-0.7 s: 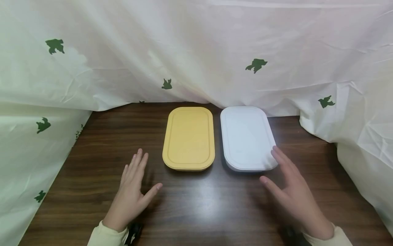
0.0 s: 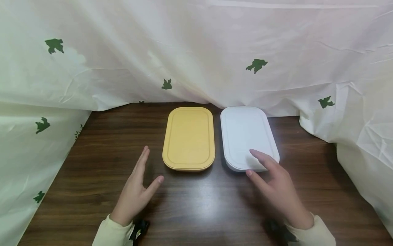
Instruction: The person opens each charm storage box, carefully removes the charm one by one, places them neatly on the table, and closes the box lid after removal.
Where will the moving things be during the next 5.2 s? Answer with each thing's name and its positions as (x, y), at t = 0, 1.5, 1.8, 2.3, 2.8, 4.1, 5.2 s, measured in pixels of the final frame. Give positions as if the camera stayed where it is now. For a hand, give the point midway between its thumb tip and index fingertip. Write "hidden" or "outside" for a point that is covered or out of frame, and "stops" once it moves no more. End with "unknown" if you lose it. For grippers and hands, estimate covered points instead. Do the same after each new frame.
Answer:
left hand: (156, 163) (166, 159) (167, 159) (169, 160) (171, 161) stops
right hand: (252, 162) (217, 161) (213, 160) (211, 161) (212, 158) (216, 155) (195, 163)

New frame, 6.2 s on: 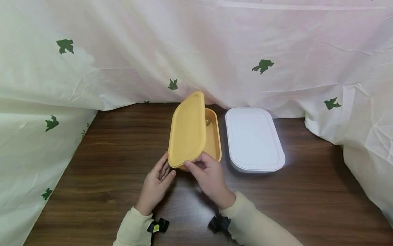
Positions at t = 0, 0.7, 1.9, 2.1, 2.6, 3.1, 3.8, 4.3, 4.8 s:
yellow box lid: (187, 130) (174, 128) (157, 137) (156, 137) (154, 137) (153, 138) (150, 139) (150, 141) (151, 143)
left hand: (174, 163) (172, 163) (145, 158) (144, 157) (137, 156) (132, 154) (126, 155) (126, 157) (127, 161)
right hand: (187, 163) (176, 165) (156, 175) (156, 175) (155, 174) (164, 176) (182, 170) (200, 156) (213, 153)

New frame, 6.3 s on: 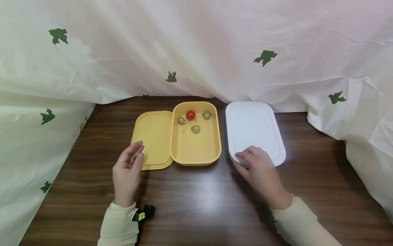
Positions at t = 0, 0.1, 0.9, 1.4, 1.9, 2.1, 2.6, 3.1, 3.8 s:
white box lid: (255, 133) (255, 134) (255, 135) (255, 133) (257, 128) (257, 127) (260, 123) (262, 119) (268, 115)
left hand: (142, 148) (148, 148) (193, 155) (215, 161) (243, 170) (255, 171) (268, 166) (271, 161) (278, 162)
right hand: (239, 161) (240, 161) (242, 161) (242, 158) (246, 151) (248, 149) (253, 145) (258, 140) (272, 137)

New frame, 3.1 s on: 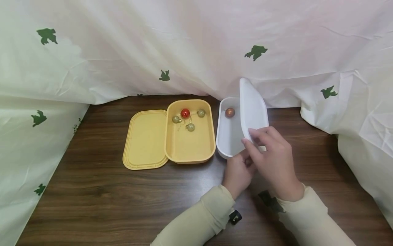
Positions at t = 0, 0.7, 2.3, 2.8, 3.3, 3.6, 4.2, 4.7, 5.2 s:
white box lid: (254, 116) (260, 112) (296, 125) (293, 132) (290, 134) (289, 135) stops
left hand: (264, 157) (271, 158) (248, 157) (254, 160) (255, 159) (255, 159) (230, 147) (183, 137) (167, 137)
right hand: (251, 137) (264, 133) (332, 143) (324, 151) (321, 160) (321, 160) (323, 156) stops

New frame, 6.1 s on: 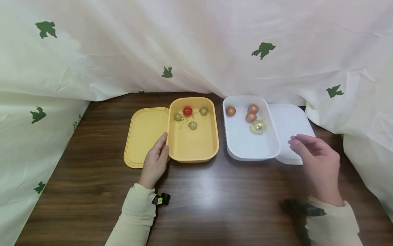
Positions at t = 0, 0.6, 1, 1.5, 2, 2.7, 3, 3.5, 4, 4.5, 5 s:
gold glitter ball charm: (193, 125) (193, 125) (193, 125) (193, 125) (193, 125) (193, 125) (193, 125) (193, 125) (193, 125) (193, 125) (179, 129)
right hand: (300, 140) (258, 128) (243, 126) (230, 126) (218, 123) (193, 112) (186, 106) (181, 102) (178, 116) (181, 121) (181, 126)

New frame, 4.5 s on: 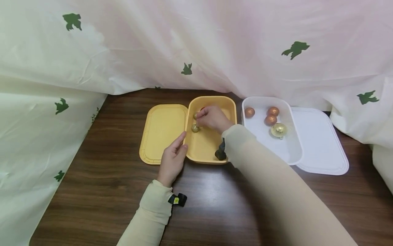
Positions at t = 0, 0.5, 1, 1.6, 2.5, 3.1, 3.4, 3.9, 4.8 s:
gold glitter ball charm: (195, 128) (196, 128) (196, 129) (198, 119) (202, 129) (209, 156) (210, 167) (204, 179) (201, 179)
right hand: (199, 120) (198, 125) (196, 126) (200, 116) (205, 125) (213, 157) (214, 168) (208, 181) (203, 181)

